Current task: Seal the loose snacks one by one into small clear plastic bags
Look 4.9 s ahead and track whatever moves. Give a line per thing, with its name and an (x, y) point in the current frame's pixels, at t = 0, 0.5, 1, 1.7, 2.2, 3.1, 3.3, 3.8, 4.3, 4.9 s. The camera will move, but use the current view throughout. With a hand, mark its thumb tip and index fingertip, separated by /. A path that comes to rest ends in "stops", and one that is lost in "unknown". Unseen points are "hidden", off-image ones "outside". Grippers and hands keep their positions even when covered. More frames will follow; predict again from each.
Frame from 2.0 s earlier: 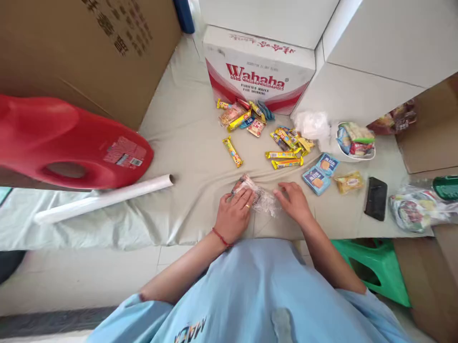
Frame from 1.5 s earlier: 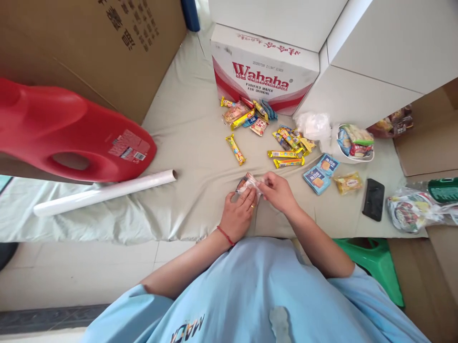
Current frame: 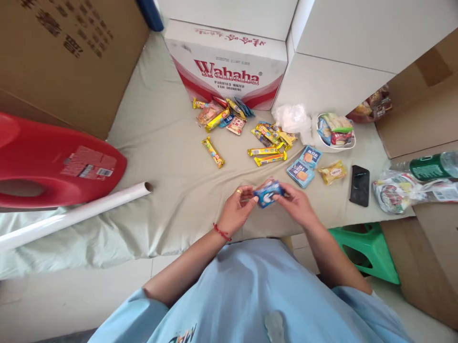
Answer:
dark blue wrapped snack pack: (268, 193) (314, 171) (343, 157) hidden hidden (341, 157) stops
clear plastic wrap sheet: hidden hidden hidden hidden hidden (253, 195) (249, 191) (250, 194) (245, 193) (241, 190)
left hand: (259, 197)/(254, 191) (218, 204)/(218, 202) (222, 205)/(226, 204) (212, 211)/(216, 210) (201, 216)/(206, 214) (253, 199)/(245, 201) (253, 203)/(247, 205) (235, 193)/(232, 197) (239, 194)/(236, 197) (234, 194)/(232, 201)

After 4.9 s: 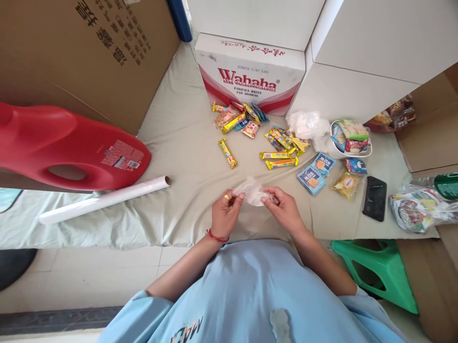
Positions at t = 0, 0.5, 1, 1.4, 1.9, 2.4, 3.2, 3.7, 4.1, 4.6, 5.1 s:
clear plastic wrap sheet: (251, 191) (244, 189) (252, 188) (257, 191) (256, 187) (255, 192) (254, 197) (242, 197) (257, 200) (264, 197) (261, 199)
left hand: (244, 194)/(242, 201) (240, 189)/(239, 197) (247, 197)/(245, 199) (242, 197)/(237, 199) (223, 185)/(216, 188) (226, 204)/(230, 187) (243, 199)/(243, 198) (216, 196)/(202, 178) (231, 193)/(234, 187) (247, 194)/(246, 189) (235, 180)/(230, 179)
right hand: (261, 200)/(263, 193) (263, 208)/(255, 208) (257, 201)/(258, 199) (265, 193)/(267, 195) (287, 197)/(288, 198) (277, 196)/(278, 197) (255, 208)/(255, 188) (264, 194)/(264, 196) (281, 194)/(282, 195) (283, 196)/(285, 199) (292, 209)/(291, 211)

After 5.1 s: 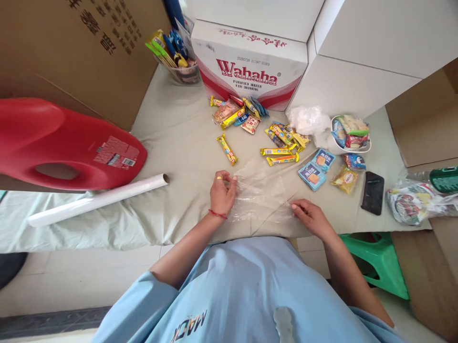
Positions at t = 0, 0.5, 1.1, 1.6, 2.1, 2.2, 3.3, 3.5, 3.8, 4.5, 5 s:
clear plastic wrap sheet: (262, 195) (257, 197) (268, 195) (254, 201) (259, 197) (257, 196) (255, 206) stops
light blue biscuit pack: (259, 107) (259, 107) (259, 107) (259, 107) (259, 107) (259, 107) (259, 107) (259, 105) (271, 104) (252, 195) (247, 195)
left hand: (236, 177)/(230, 176) (233, 187)/(218, 176) (223, 189)/(234, 188) (223, 188)/(230, 178) (227, 199)/(229, 192) (222, 200)/(228, 192) (232, 186)/(233, 168) stops
right hand: (294, 205)/(292, 207) (278, 172)/(278, 164) (293, 161)/(294, 157) (240, 198)/(240, 195) (232, 251)/(224, 249) (235, 225)/(226, 222) (261, 154)/(257, 155) (259, 107)/(265, 101) (279, 102)/(277, 107) (264, 200)/(263, 189) (251, 204)/(241, 186)

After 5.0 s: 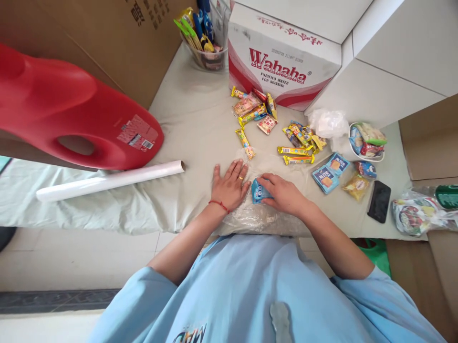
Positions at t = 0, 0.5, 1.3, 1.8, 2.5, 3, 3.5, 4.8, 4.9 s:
clear plastic wrap sheet: (261, 205) (261, 205) (263, 197) (263, 192) (264, 182) (244, 177) (251, 186) hidden hidden
light blue biscuit pack: (262, 191) (264, 189) (268, 187) (268, 187) (268, 187) (268, 188) (265, 184) (256, 183) (254, 184)
left hand: (250, 182)/(249, 165) (250, 182)/(249, 165) (236, 189)/(245, 180) (230, 204)/(236, 200) (237, 181)/(245, 174) (261, 190)/(266, 187) (228, 175)/(224, 171) (265, 206)/(271, 200) (260, 210)/(268, 199)
right hand: (265, 200)/(256, 181) (263, 198)/(256, 180) (282, 230)/(278, 216) (298, 199)/(296, 201) (287, 160)/(284, 154) (270, 181)/(264, 180) (267, 196)/(252, 189) (258, 173)/(256, 173) (254, 175)/(252, 174)

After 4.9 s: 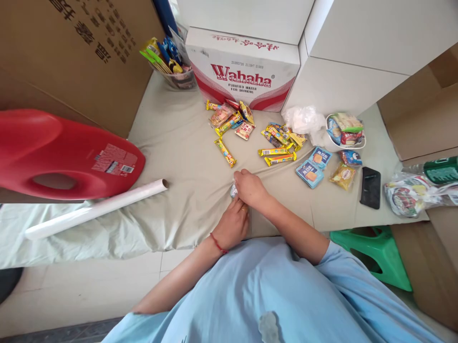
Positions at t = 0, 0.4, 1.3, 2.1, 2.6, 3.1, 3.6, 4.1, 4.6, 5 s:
light blue biscuit pack: (238, 191) (248, 181) (328, 163) (331, 164) (331, 164) (331, 164) (331, 164) (331, 164) (330, 165) (328, 162)
clear plastic bowl: (179, 79) (179, 79) (179, 79) (179, 79) (179, 84) (208, 137) (251, 127) (266, 179) (277, 199) (279, 197)
bunch of assorted snack packets: (165, 57) (165, 57) (165, 57) (165, 57) (165, 65) (199, 127) (246, 134) stops
left hand: (247, 215)/(255, 203) (218, 218)/(224, 211) (221, 208)/(226, 203) (186, 100)/(181, 92) (187, 95)/(178, 89) (196, 154)/(198, 152) (230, 129)/(226, 134) (229, 183)/(234, 182) (254, 221)/(262, 221) (256, 218)/(261, 218)
right hand: (237, 181)/(235, 181) (233, 195)/(233, 189) (336, 155)/(330, 154) (321, 189)/(317, 184) (316, 207)/(313, 201) (316, 207)/(312, 200) (316, 207)/(312, 199) (328, 199)/(322, 196) (335, 161)/(339, 167) (330, 160)/(336, 158)

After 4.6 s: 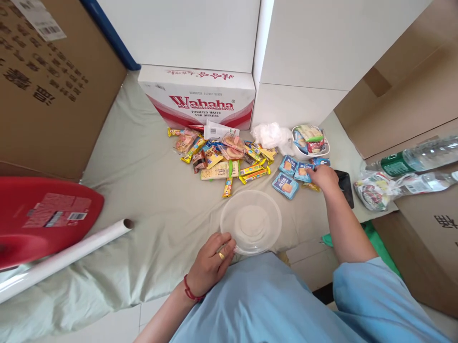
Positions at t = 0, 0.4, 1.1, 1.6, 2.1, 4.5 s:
light blue biscuit pack: (304, 172) (301, 170) (287, 191) (247, 216) (249, 216) (251, 230)
light blue biscuit pack: (285, 186) (285, 186) (285, 186) (285, 186) (282, 190) (246, 222)
left hand: (231, 249)/(239, 248) (233, 245)/(239, 243) (236, 245)/(247, 239) (222, 243)/(228, 232) (215, 241)/(223, 235) (255, 242)/(259, 238)
right hand: (307, 169)/(313, 173) (303, 169)/(308, 166) (291, 187)/(290, 178) (252, 207)/(247, 204) (284, 190)/(287, 186) (291, 173)/(294, 169)

